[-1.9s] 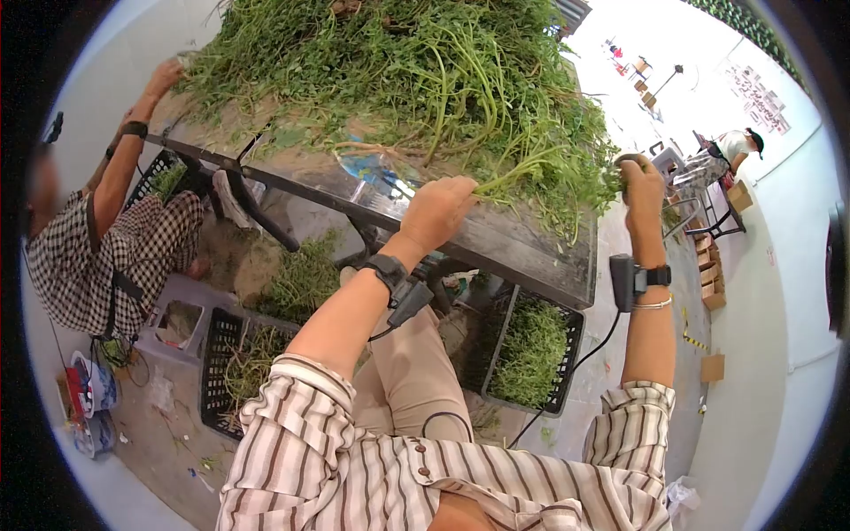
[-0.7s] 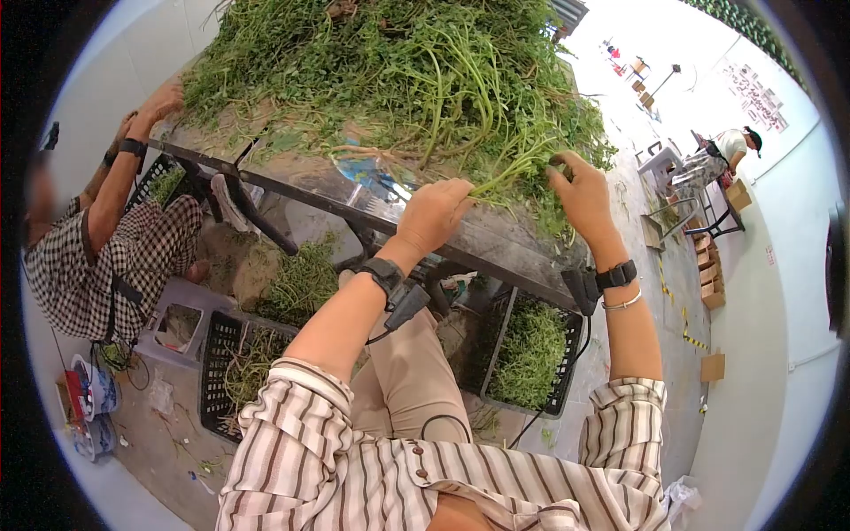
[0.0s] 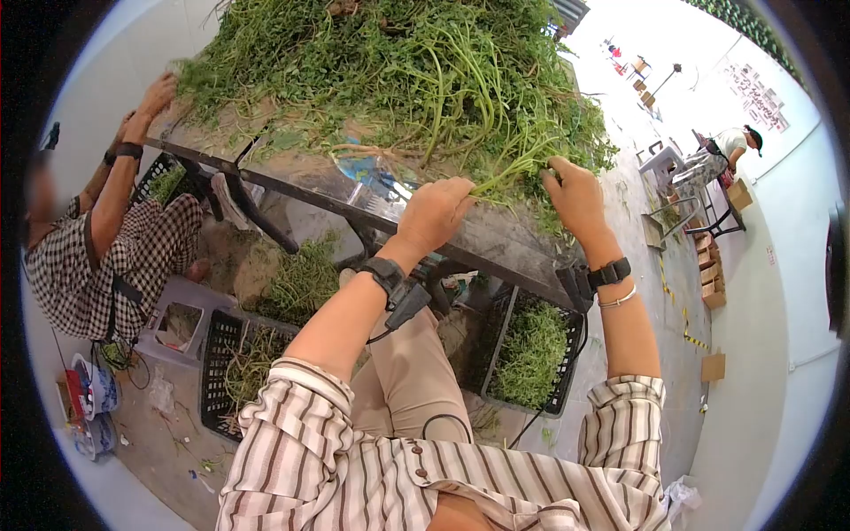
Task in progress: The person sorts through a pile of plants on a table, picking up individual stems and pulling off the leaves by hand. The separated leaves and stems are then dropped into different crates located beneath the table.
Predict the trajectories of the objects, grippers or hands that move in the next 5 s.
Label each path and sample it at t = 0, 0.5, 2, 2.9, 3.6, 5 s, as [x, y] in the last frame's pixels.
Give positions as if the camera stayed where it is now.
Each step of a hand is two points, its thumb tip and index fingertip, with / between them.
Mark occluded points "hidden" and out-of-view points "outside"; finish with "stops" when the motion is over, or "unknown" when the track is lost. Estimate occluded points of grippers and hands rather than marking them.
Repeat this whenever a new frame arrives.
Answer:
handful of green leaves: [549, 183] [544, 187] [615, 279] hidden hidden hidden
right hand: [546, 174]/[550, 166] [549, 176]/[554, 179] [639, 262]/[630, 262] [625, 270]/[620, 268] [552, 146]/[560, 130] [580, 152]/[571, 159]

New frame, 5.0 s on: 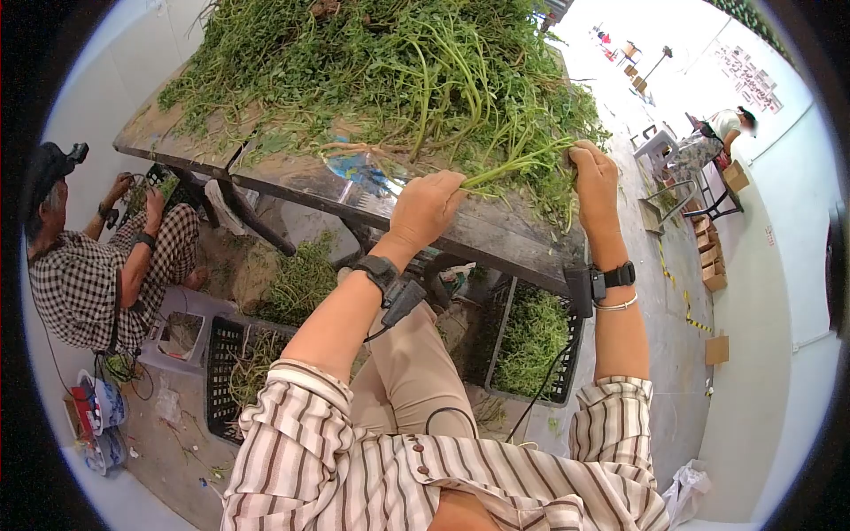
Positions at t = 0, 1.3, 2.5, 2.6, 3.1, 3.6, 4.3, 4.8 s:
handful of green leaves: hidden [573, 173] [566, 197] [566, 198] [562, 202] [556, 210] [572, 215] [585, 199]
right hand: [577, 150]/[568, 158] [585, 146]/[574, 147] [574, 167]/[562, 182] [573, 168]/[561, 183] [569, 175]/[556, 188] [564, 184]/[552, 196] [579, 191]/[569, 198] [592, 169]/[583, 169]

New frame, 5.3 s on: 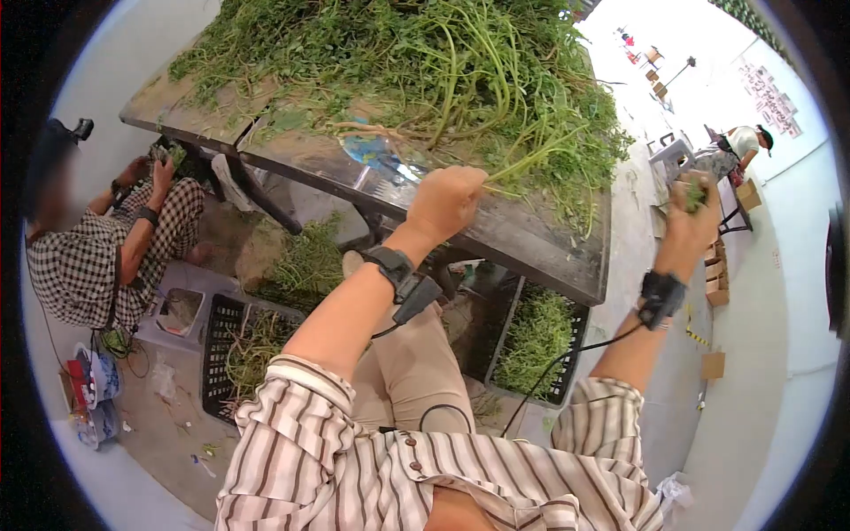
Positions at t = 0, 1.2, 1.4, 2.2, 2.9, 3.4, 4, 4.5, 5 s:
long branching green plant stem: [509, 170] [505, 193] [511, 197] [547, 188] [542, 188] [538, 188] [532, 191] [534, 186] [530, 182]
left hand: [476, 188]/[481, 182] [477, 195]/[486, 186] [486, 202]/[497, 185] [524, 194]/[527, 184] [519, 195]/[527, 186] [522, 198]/[523, 185] [525, 200]/[523, 184] [528, 190]/[523, 185] [523, 186]/[522, 181]
right hand: [697, 176]/[691, 181] [547, 159]/[545, 167] [550, 170]/[545, 166] [595, 184]/[592, 174] [579, 178]/[584, 174] [567, 143]/[567, 134] [550, 152]/[552, 130] [553, 153]/[556, 132] [549, 161]/[552, 152]

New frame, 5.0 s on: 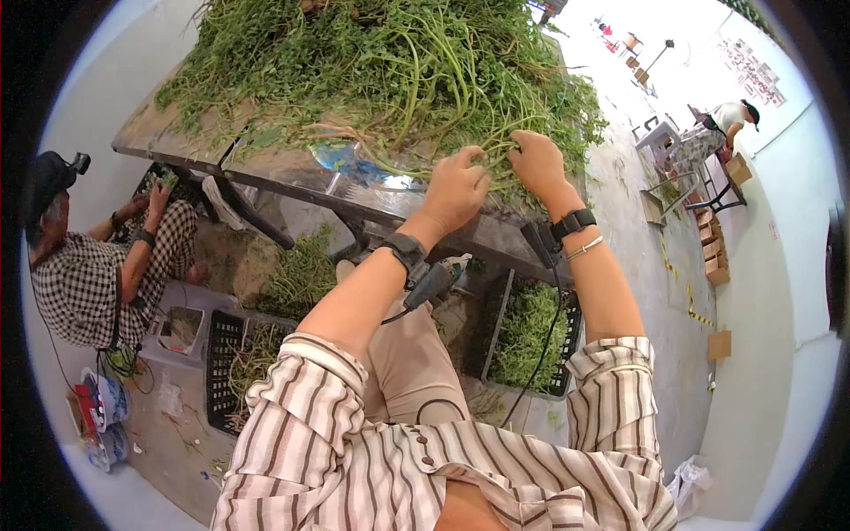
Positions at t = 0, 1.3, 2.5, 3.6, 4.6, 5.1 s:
handful of leafy green sprigs: hidden hidden hidden [519, 199] [545, 191] [520, 232]
left hand: [486, 177]/[486, 172] [476, 168]/[477, 161] [476, 168]/[477, 161] [490, 194]/[496, 181] [485, 186]/[486, 180] [485, 181]/[482, 176]
right hand: [513, 150]/[515, 141] [534, 150]/[524, 138] [574, 158]/[578, 147] [519, 194]/[515, 186] [543, 161]/[544, 154] [524, 216]/[516, 199]

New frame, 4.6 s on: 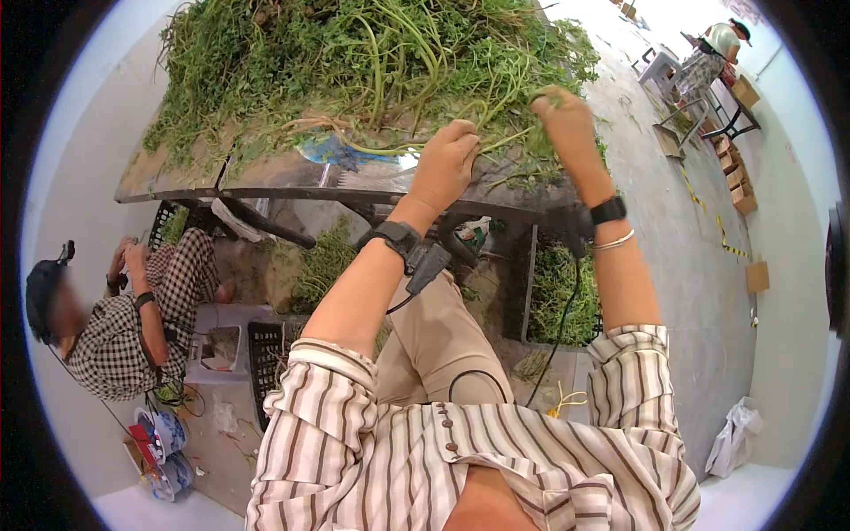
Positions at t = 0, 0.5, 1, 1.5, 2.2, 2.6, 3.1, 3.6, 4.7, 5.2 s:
long branching green plant stem: [490, 146] [486, 143] [491, 143] [490, 144] [488, 147] [487, 146] [486, 140] [492, 141] [481, 128] [490, 144]
handful of leafy green sprigs: [541, 139] [523, 187] [508, 164] [500, 167] [498, 177] [564, 212] hidden hidden hidden hidden
left hand: [476, 146]/[476, 140] [475, 141]/[472, 137] [484, 152]/[480, 142] [483, 156]/[482, 141] [479, 155]/[478, 148] [473, 144]/[467, 145] [476, 137]/[461, 141] [475, 139]/[459, 142] [479, 138]/[472, 119] [481, 140]/[478, 134]
right hand: [531, 108]/[532, 101] [525, 170]/[512, 154] [519, 154]/[513, 143] [506, 153]/[505, 137] [497, 153]/[498, 143] [565, 191]/[564, 178] [623, 282]/[629, 265] [535, 125]/[532, 133] [493, 127]/[492, 144] [508, 152]/[506, 151]

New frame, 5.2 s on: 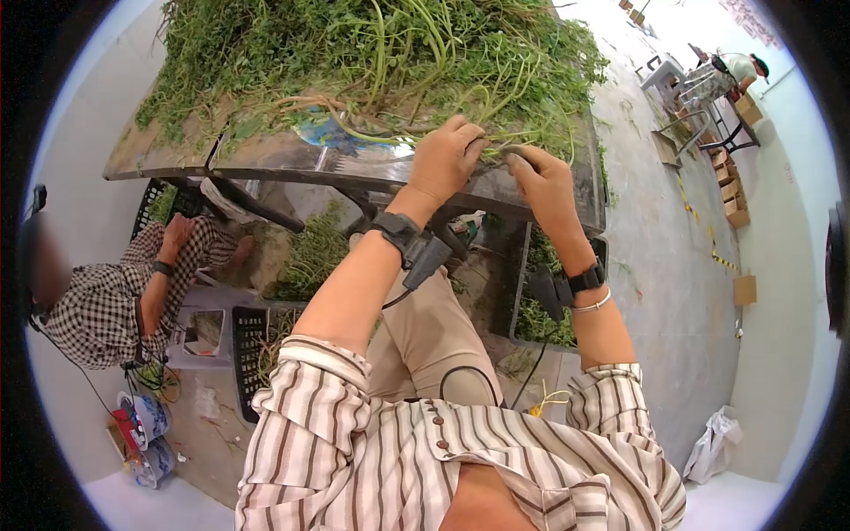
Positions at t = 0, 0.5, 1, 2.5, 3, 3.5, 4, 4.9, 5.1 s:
long branching green plant stem: [493, 147] [498, 147] [496, 148] [489, 139] [486, 137] [481, 128] [471, 138] [491, 132] [487, 133]
left hand: [483, 142]/[480, 135] [487, 143]/[482, 138] [484, 143]/[479, 140] [472, 135]/[473, 128] [471, 138]/[471, 132] [468, 133]/[471, 113] [469, 140]/[472, 124] [480, 138]/[471, 132] [478, 135]/[467, 132]
right hand: [511, 159]/[508, 157] [527, 143]/[526, 136] [531, 146]/[535, 148] [518, 97]/[521, 92] [503, 82]/[492, 71] [506, 91]/[506, 84] [481, 143]/[477, 128] [527, 124]/[524, 106] [525, 132]/[523, 110]

